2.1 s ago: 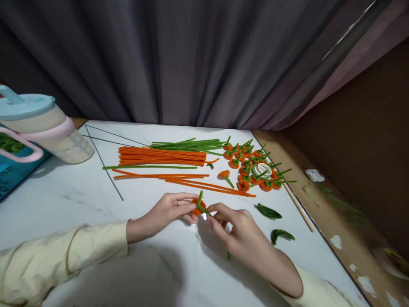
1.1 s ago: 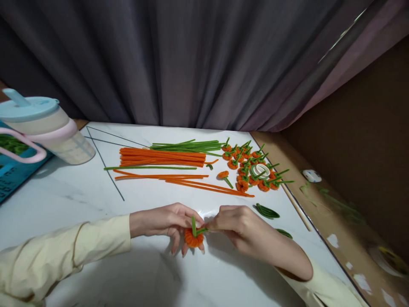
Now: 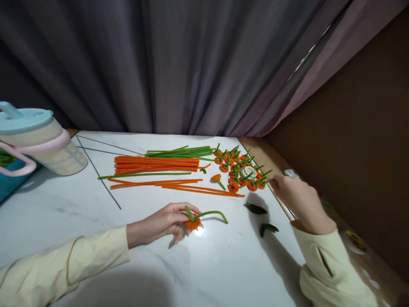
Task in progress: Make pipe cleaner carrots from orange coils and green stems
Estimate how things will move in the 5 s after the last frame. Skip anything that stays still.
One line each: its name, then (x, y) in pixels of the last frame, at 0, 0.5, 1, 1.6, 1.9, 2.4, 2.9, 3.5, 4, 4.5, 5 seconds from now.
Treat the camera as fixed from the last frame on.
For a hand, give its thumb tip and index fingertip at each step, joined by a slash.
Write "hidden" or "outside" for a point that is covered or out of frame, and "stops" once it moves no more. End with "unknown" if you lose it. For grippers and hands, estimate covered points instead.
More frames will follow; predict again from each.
orange pipe cleaner coil with green stem: (192, 223) (197, 218) (196, 220) (195, 222) (192, 222) (189, 217) (186, 211) (187, 207) (187, 208) (192, 213) (193, 213)
wooden stick: (279, 199) (280, 199) (306, 201) (246, 223) (238, 215) (234, 212) hidden hidden hidden (232, 240) (238, 243)
left hand: (194, 219)/(198, 215) (197, 218)/(200, 211) (200, 226)/(201, 218) (199, 225)/(199, 221) (195, 226)/(194, 224) (193, 222)/(192, 222) (190, 215)/(189, 212) (188, 212)/(192, 207) (186, 211)/(195, 206) (190, 222)/(202, 206) (195, 237)/(202, 205)
right hand: (272, 181)/(274, 189) (272, 192)/(274, 191) (302, 202)/(292, 193) (227, 225)/(208, 206) (225, 226)/(211, 224) (224, 222)/(206, 225) (218, 227)/(204, 227) (221, 229)/(192, 218) (208, 229)/(194, 221) (200, 219)/(199, 221) (201, 224)/(198, 220)

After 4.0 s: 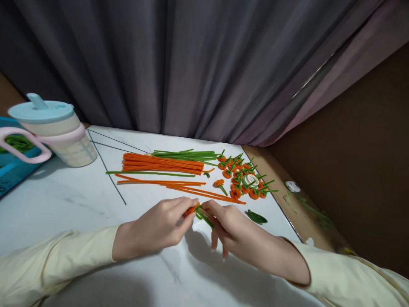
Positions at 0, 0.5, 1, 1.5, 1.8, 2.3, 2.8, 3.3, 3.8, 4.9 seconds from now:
orange pipe cleaner coil with green stem: (194, 209) (198, 215) (198, 215) (198, 216) (199, 214) (194, 208) (195, 211) (203, 216) (205, 221) (205, 217)
wooden stick: hidden (240, 243) (244, 246) (243, 253) (244, 254) (229, 236) (226, 215) (230, 217) stops
left hand: (193, 212)/(201, 208) (196, 223)/(208, 208) (199, 239)/(207, 208) (199, 225)/(207, 211) (197, 215)/(206, 214) (199, 199)/(196, 205) (200, 204)/(198, 208) (207, 213)/(206, 217) (209, 219)/(204, 217) (208, 218)/(208, 215)
right hand: (213, 232)/(200, 223) (207, 221)/(205, 223) (207, 225)/(204, 222) (210, 236)/(206, 224) (208, 232)/(206, 228) (210, 227)/(206, 224) (213, 215)/(206, 214) (213, 221)/(204, 224) (215, 224)/(207, 232) (215, 224)/(206, 226)

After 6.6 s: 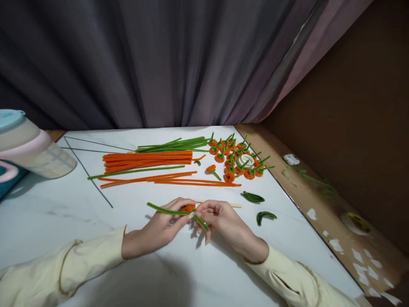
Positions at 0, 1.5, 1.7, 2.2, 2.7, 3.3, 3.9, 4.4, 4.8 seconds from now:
orange pipe cleaner coil with green stem: (190, 210) (185, 213) (189, 211) (190, 210) (188, 226) (187, 225) (188, 220) (190, 217) (180, 227)
left hand: (191, 214)/(198, 205) (191, 209)/(195, 214) (187, 216)/(196, 206) (191, 218)/(202, 205) (195, 217)/(197, 230) (197, 217)/(199, 226) (182, 225)/(195, 214) (194, 225)/(202, 211) (184, 223)/(192, 216)
right hand: (194, 213)/(197, 217) (216, 225)/(199, 219) (201, 219)/(198, 229) (204, 216)/(197, 222) (204, 233)/(197, 225) (202, 235)/(204, 233) (195, 226)/(201, 238) (202, 218)/(206, 230) (184, 232)/(183, 237)

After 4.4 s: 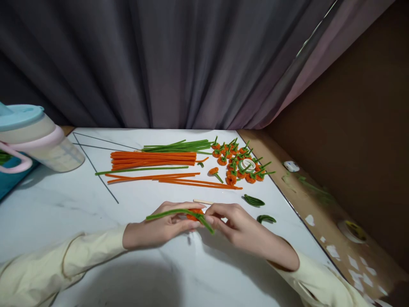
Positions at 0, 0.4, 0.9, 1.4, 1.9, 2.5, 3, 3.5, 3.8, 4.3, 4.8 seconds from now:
orange pipe cleaner coil with green stem: (195, 215) (186, 224) (190, 209) (189, 212) (192, 216) (186, 204) (180, 189) (182, 193) (183, 194) (183, 195) (184, 197)
wooden stick: (216, 204) (216, 204) (216, 204) (216, 204) (216, 204) (216, 199) (220, 207) (220, 218) (217, 211) stops
left hand: (198, 223)/(205, 210) (188, 221)/(196, 215) (192, 217)/(195, 205) (192, 218)/(197, 207) (197, 229)/(200, 215) (186, 211)/(190, 198) (181, 196)/(184, 183) (183, 198)/(188, 188) (184, 200)/(187, 190) (186, 202)/(188, 191) (186, 204)/(189, 193)
right hand: (206, 216)/(210, 228) (190, 228)/(189, 233) (210, 236)/(199, 234) (216, 249)/(197, 244) (213, 226)/(202, 228) (211, 206)/(205, 208) (198, 199)/(201, 212) (188, 200)/(179, 189) (188, 198)/(187, 205) (192, 196)/(185, 200) (194, 197)/(184, 190)

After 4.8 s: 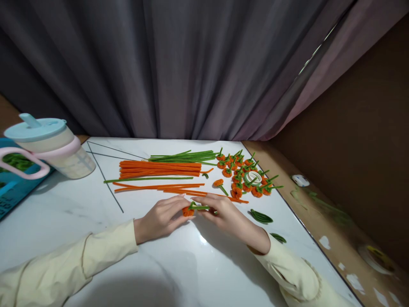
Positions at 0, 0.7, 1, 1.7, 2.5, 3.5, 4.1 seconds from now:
wooden stick: (224, 225) (225, 228) (225, 233) (227, 235) (224, 236) (226, 243) (227, 240)
right hand: (198, 210)/(188, 202) (198, 211)/(190, 212) (193, 214)/(191, 207) (193, 213)/(186, 216) (202, 217)/(189, 216) (193, 220)/(191, 221) (193, 221)/(200, 233)

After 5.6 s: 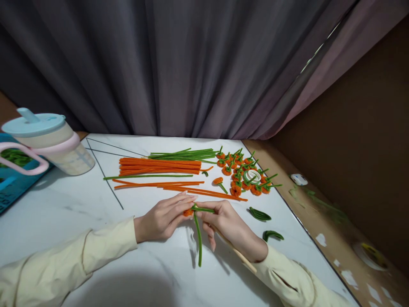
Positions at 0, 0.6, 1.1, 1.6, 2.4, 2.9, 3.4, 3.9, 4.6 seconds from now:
orange pipe cleaner coil with green stem: (190, 211) (187, 200) (200, 216) (203, 223) (201, 229) (201, 222) (202, 221) (202, 227) (202, 222)
wooden stick: (226, 242) (225, 233) (224, 236) (225, 230) (222, 234) (228, 216) (230, 220) stops
left hand: (185, 215)/(197, 205) (186, 203)/(189, 197) (200, 215)/(203, 213) (203, 224)/(204, 219) (206, 221)/(201, 227) (201, 216)/(205, 213) (204, 219)/(206, 227) (204, 224)/(207, 235) (195, 223)/(208, 217)
right hand: (194, 213)/(186, 213) (201, 211)/(198, 205) (214, 224)/(206, 225) (215, 222)/(211, 230) (216, 229)/(204, 228) (220, 213)/(213, 201) (213, 222)/(206, 224) (213, 221)/(206, 228) (206, 223)/(209, 229)

